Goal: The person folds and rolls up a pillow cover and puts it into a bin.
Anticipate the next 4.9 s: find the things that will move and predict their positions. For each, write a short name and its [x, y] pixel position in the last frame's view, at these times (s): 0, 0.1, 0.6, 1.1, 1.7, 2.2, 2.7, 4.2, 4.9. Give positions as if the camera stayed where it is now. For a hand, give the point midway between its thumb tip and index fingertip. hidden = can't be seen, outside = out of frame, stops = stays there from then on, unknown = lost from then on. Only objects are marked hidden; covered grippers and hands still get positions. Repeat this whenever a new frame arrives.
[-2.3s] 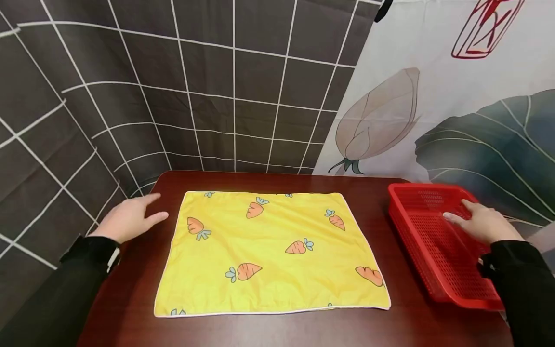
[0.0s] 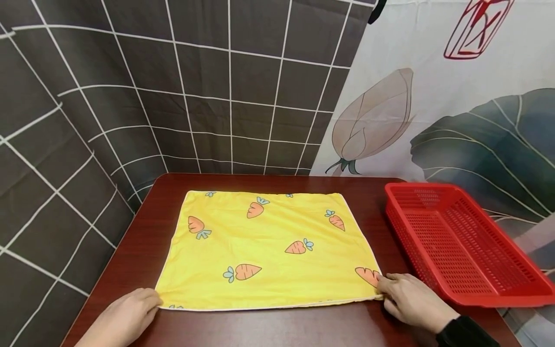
yellow carrot-print pillow cover: [268, 249] [268, 249] [268, 247] [271, 247] [271, 250] [274, 253] [272, 255] [272, 236] [271, 234]
left hand: [160, 313] [161, 312] [161, 307] [164, 306] [155, 295] [152, 292] [143, 282] [170, 201] [185, 199]
right hand: [388, 300] [383, 295] [383, 291] [393, 302] [396, 301] [403, 304] [411, 304] [382, 212] [368, 206]

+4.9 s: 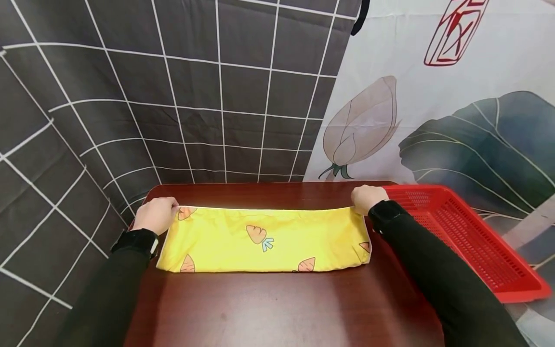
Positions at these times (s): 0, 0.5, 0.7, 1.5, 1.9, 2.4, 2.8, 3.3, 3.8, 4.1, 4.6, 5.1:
left hand: [178, 209] [182, 220] [183, 222] [183, 222] [183, 222] [180, 218] [181, 217] [182, 220] [181, 224] [176, 256] [167, 295] [168, 284]
right hand: [360, 208] [355, 215] [352, 216] [346, 222] [345, 222] [345, 216] [344, 216] [346, 214] [352, 217] [358, 228] [361, 259] [362, 262]

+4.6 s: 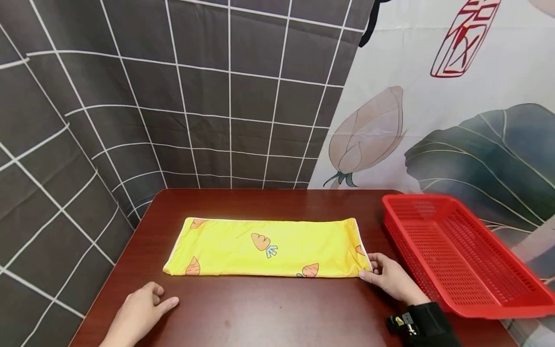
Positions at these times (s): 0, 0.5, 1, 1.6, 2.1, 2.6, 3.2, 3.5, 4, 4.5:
yellow carrot-print pillow cover: [270, 249] [270, 250] [271, 249] [269, 251] [269, 252] [269, 251] [268, 250] [268, 248] [282, 246] [290, 245]
left hand: [172, 300] [173, 289] [169, 268] [165, 279] [176, 280] [184, 286] [181, 290] [184, 297] [215, 313] [229, 309]
right hand: [367, 268] [368, 271] [369, 269] [372, 263] [368, 271] [369, 270] [365, 274] [363, 262] [368, 245] [370, 226]

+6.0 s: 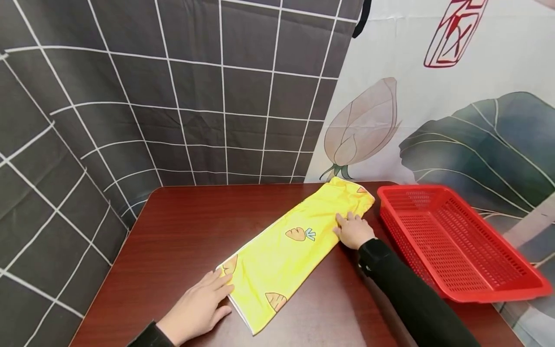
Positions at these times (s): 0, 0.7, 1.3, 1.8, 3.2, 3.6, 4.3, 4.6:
left hand: [235, 301] [226, 290] [226, 289] [227, 291] [227, 276] stops
right hand: [339, 224] [279, 290] [258, 331] [266, 312] [262, 334] [258, 331] [271, 328] [271, 328]

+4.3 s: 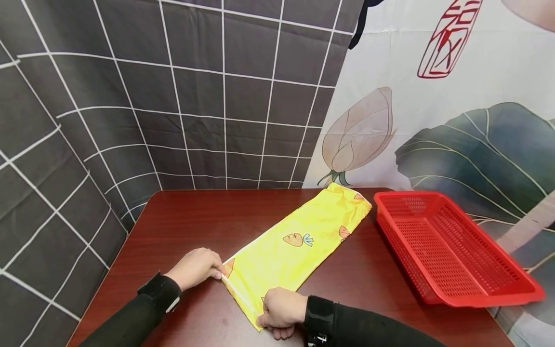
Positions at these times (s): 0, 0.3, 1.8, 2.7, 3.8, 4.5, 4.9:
left hand: [225, 279] [226, 278] [236, 263] [229, 284] [229, 280] [232, 282] [232, 285]

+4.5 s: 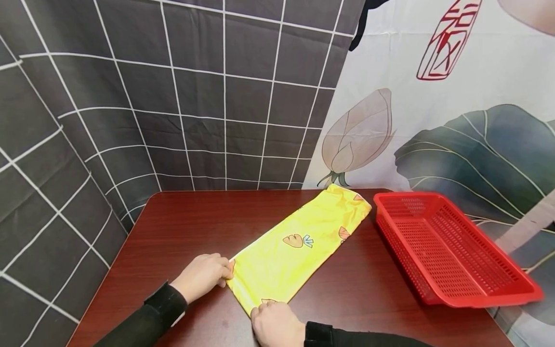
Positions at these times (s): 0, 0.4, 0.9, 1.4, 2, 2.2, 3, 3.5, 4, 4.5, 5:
right hand: [263, 327] [263, 328] [258, 330] [261, 330] [267, 318] [269, 318] [269, 318] [270, 318] [269, 318] [266, 323] [263, 330]

